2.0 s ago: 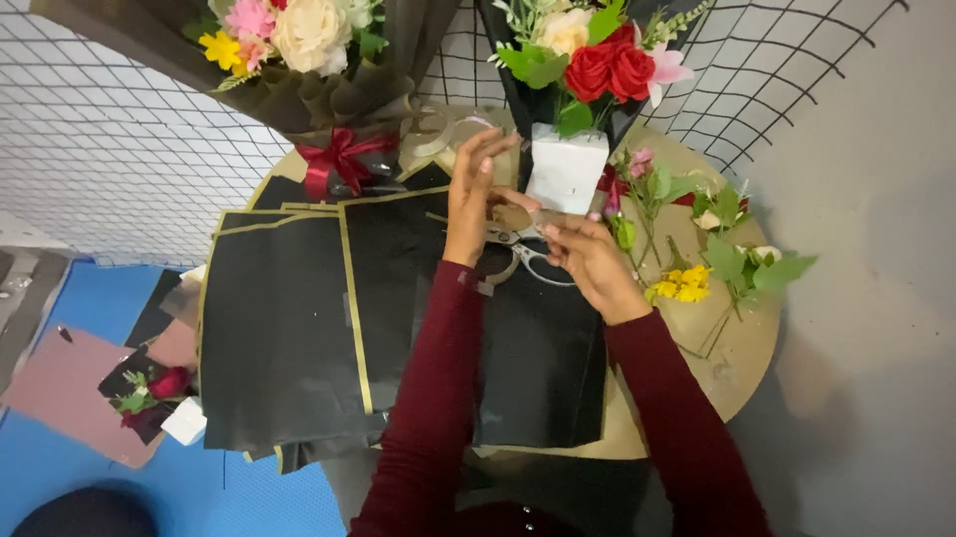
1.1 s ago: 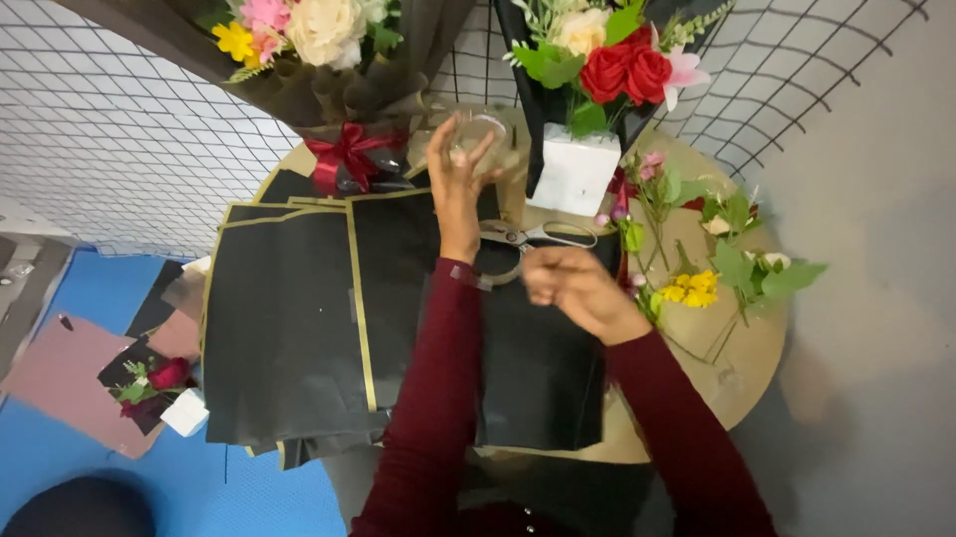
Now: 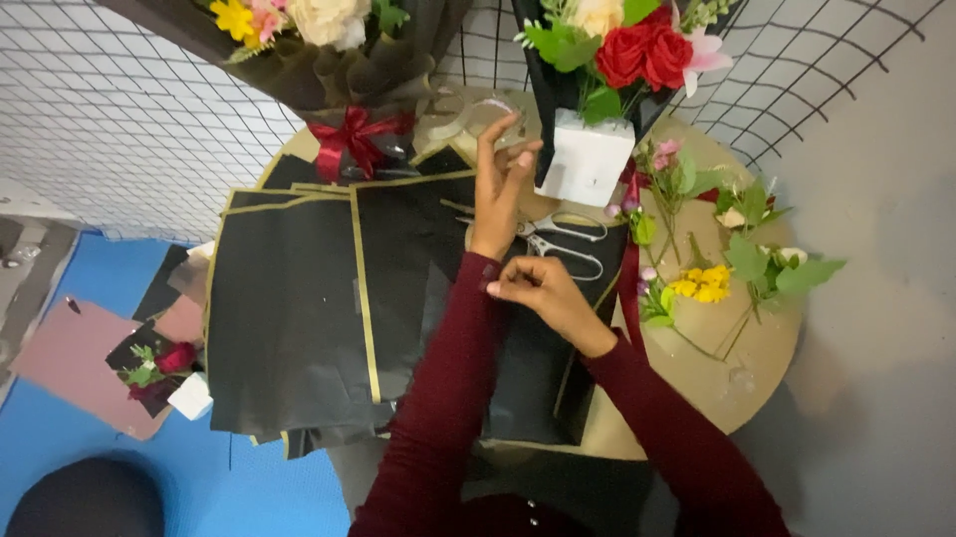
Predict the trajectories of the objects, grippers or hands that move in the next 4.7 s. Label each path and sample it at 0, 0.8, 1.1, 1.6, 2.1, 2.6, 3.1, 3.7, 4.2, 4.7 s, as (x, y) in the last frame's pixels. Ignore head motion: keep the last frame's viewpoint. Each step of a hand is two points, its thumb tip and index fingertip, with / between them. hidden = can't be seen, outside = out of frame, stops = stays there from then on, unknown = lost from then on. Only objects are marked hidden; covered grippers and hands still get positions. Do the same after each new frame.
small piece of clear tape: hidden hidden (601, 200) (593, 214) (482, 301) (475, 301) (479, 305) (481, 308) (481, 308) hidden
small piece of clear tape: hidden hidden hidden hidden hidden hidden hidden (592, 200) (527, 284) (478, 324)
left hand: (527, 153)/(513, 115) (527, 153)/(577, 149) (558, 165)/(593, 165) (532, 151)/(548, 133) (523, 148)/(534, 130) (529, 152)/(538, 132) (523, 151)/(533, 134) (567, 204)/(590, 192) (535, 176)/(544, 138) (547, 180)/(548, 152)
right hand: (487, 291)/(497, 296) (619, 193)/(621, 184) (599, 200)/(608, 191) (598, 212)/(594, 206) (481, 304)/(487, 306) (477, 305)/(489, 307) (486, 309)/(513, 310) (597, 199)/(598, 195) (524, 290)/(524, 284) (477, 321)/(479, 318)

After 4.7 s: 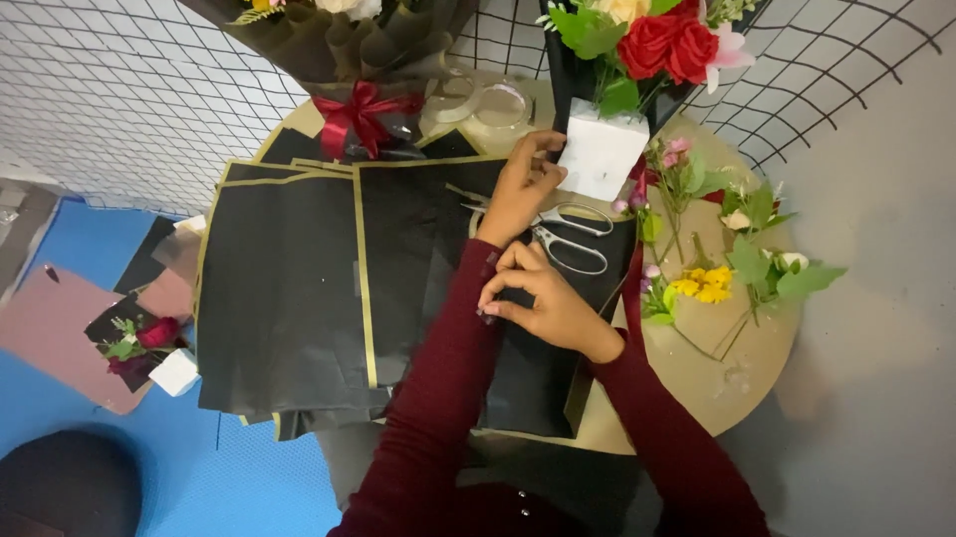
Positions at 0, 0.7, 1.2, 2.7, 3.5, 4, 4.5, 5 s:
silver scissors: (541, 225) (541, 225) (541, 225) (624, 226) (607, 196) (620, 200) (616, 213) (626, 242)
thin roll of clear tape: (493, 231) hidden hidden (507, 231) (560, 221) (558, 214) (573, 225) (611, 231)
left hand: (560, 170)/(562, 140) (562, 164)/(566, 135) (558, 167)/(568, 145) (483, 206)/(478, 189) (534, 205)/(533, 184) (523, 213)/(531, 195) (536, 217)/(552, 195) (582, 250)/(599, 213)
right hand: (483, 309)/(485, 306) (474, 307)/(479, 299) (475, 300)/(475, 303) (623, 243)/(650, 228) (603, 237)/(623, 203) (595, 225)/(620, 221) (585, 237)/(620, 211) (572, 253)/(628, 201)

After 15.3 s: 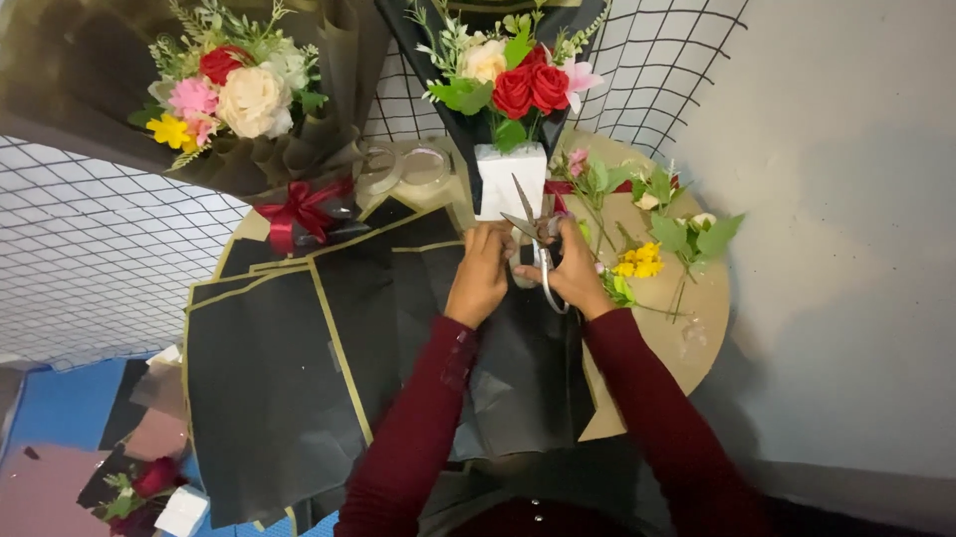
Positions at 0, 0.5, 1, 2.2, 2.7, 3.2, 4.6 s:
silver scissors: (536, 233) (544, 236) (544, 247) (537, 252) (544, 241) (560, 243) (601, 241)
left hand: (505, 256)/(514, 249) (506, 250)/(510, 251) (515, 245)/(520, 231) (507, 235)/(509, 237) (501, 236)/(503, 236) (518, 244)/(513, 234) (512, 237)/(523, 237)
right hand: (516, 269)/(549, 235) (513, 265)/(548, 222) (513, 280)/(537, 221) (506, 287)/(527, 222) (514, 265)/(532, 224) (527, 266)/(541, 236) (599, 283)/(614, 237)

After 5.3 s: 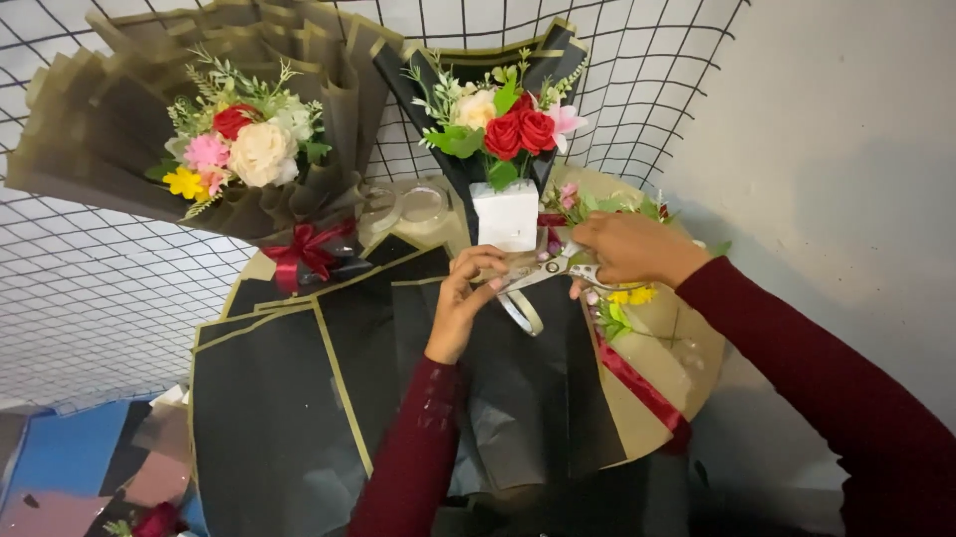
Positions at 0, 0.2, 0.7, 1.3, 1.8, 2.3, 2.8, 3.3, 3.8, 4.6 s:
silver scissors: (556, 267) (557, 267) (574, 263) (589, 268) (562, 282) (546, 286) (551, 280) (549, 280) (551, 278) (577, 293)
left hand: (501, 280)/(508, 270) (503, 280)/(507, 266) (488, 264)/(490, 226) (480, 262)/(478, 220) (516, 285)/(471, 226) (507, 277)/(464, 231) (471, 260)/(454, 235) (469, 263)/(462, 236) (515, 303)/(464, 217) (496, 285)/(446, 213)
right hand: (607, 273)/(583, 253) (608, 273)/(590, 255) (608, 276)/(606, 261) (594, 313)/(608, 264) (571, 321)/(591, 269) (558, 326)/(578, 273) (555, 323)/(584, 275) (557, 322)/(580, 273) (564, 315)/(589, 280) (574, 325)/(600, 298)

